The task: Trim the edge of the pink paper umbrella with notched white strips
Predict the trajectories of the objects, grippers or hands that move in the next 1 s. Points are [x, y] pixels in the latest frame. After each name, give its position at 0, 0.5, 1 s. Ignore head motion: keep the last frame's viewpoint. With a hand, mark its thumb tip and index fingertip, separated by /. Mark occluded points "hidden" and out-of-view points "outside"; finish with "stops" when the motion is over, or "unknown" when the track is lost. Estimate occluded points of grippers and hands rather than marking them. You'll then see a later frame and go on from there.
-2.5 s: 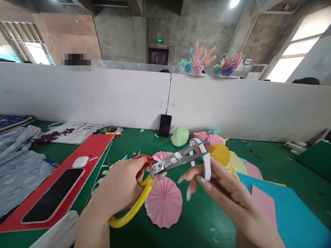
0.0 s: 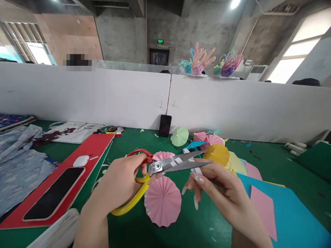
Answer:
right hand: [195, 175]/[191, 184] [195, 180]/[195, 195] [195, 180]/[193, 191]

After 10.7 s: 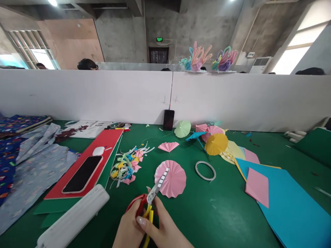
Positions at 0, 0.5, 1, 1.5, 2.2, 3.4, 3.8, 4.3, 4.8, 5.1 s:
scissors with red and yellow handles: [151, 198] [133, 202] [133, 196] [121, 201] stops
pink pleated paper umbrella canopy: [171, 178] [171, 178] [173, 176] [173, 176] [173, 176] [176, 158] [168, 154] [165, 161] stops
small white tape strip: hidden hidden hidden hidden hidden [165, 128] [166, 139] hidden hidden hidden
left hand: [147, 210]/[146, 203] [132, 212]/[127, 210] [134, 182]/[131, 191] [151, 176]/[148, 171] [154, 176]/[152, 171] [167, 139]/[165, 128] [162, 137]/[165, 143] [162, 138]/[168, 142] [162, 137]/[165, 143] [162, 137]/[165, 143]
right hand: [139, 224]/[142, 193] [182, 172]/[183, 163] [179, 172]/[178, 172] [179, 172]/[178, 171] [179, 172]/[178, 170] [180, 143]/[177, 142] [169, 141]/[166, 143] [170, 145]/[162, 144] stops

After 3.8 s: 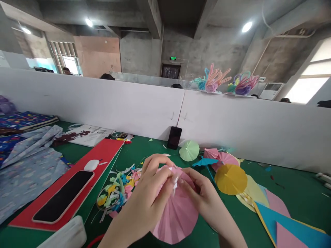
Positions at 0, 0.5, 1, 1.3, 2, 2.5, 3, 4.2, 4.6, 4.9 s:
pink pleated paper umbrella canopy: [175, 205] [168, 216] [166, 215] [166, 215] [166, 215] [167, 213] [169, 213] [173, 217] [173, 216] [178, 215]
small white tape strip: [174, 180] hidden hidden hidden hidden hidden hidden [168, 163] [168, 165] [177, 191]
left hand: [168, 176]/[171, 188] [168, 175]/[174, 181] [168, 173]/[170, 182] [167, 173]/[171, 181] [168, 173]/[170, 181] [169, 172]/[170, 181] [171, 170]/[172, 175] [172, 172]/[171, 171] [168, 169]/[168, 175] [164, 180]/[170, 200]
right hand: [176, 178]/[171, 178] [178, 188]/[166, 182] [175, 185]/[163, 183] [175, 186]/[164, 181] [176, 185]/[165, 180] [176, 185]/[166, 179] [178, 186]/[167, 175] [187, 183]/[180, 165] [184, 183]/[177, 169] [181, 185]/[170, 182]

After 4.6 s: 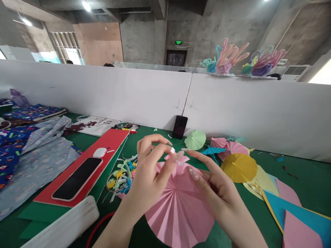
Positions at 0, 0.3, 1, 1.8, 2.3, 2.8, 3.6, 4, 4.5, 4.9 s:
small white tape strip: [172, 150] [182, 176] hidden hidden hidden hidden hidden hidden hidden hidden
left hand: [172, 154]/[172, 160] [168, 164]/[175, 184] [177, 160]/[179, 179] [178, 159]/[181, 176] [182, 160]/[184, 172] [181, 159]/[184, 173] [183, 162]/[183, 175] [184, 163]/[183, 177] [189, 167]/[185, 172] [193, 170]/[186, 175]
right hand: [190, 168]/[183, 155] [186, 170]/[174, 168] [188, 177]/[174, 162] [189, 176]/[176, 160] [190, 177]/[177, 158] [191, 173]/[178, 160] stops

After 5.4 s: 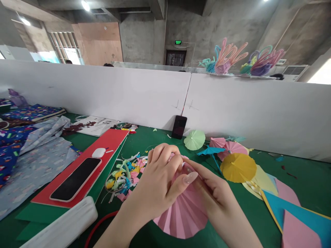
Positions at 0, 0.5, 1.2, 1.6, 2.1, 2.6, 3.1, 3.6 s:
pink pleated paper umbrella canopy: [182, 200] [185, 192] [182, 182] [180, 179] [177, 188] [176, 185] [174, 194] [183, 208]
left hand: [190, 170]/[182, 176] [198, 175]/[184, 169] [201, 174]/[186, 167] [195, 170]/[187, 168] [187, 173]/[176, 172] [171, 167]/[166, 173] [166, 156]/[164, 167] [176, 182]/[172, 195]
right hand: [189, 174]/[178, 159] [188, 175]/[178, 157] [188, 173]/[180, 156] [188, 172]/[178, 157] [180, 176]/[170, 162] [181, 171]/[174, 163] [180, 172]/[174, 178] [185, 182]/[179, 188]

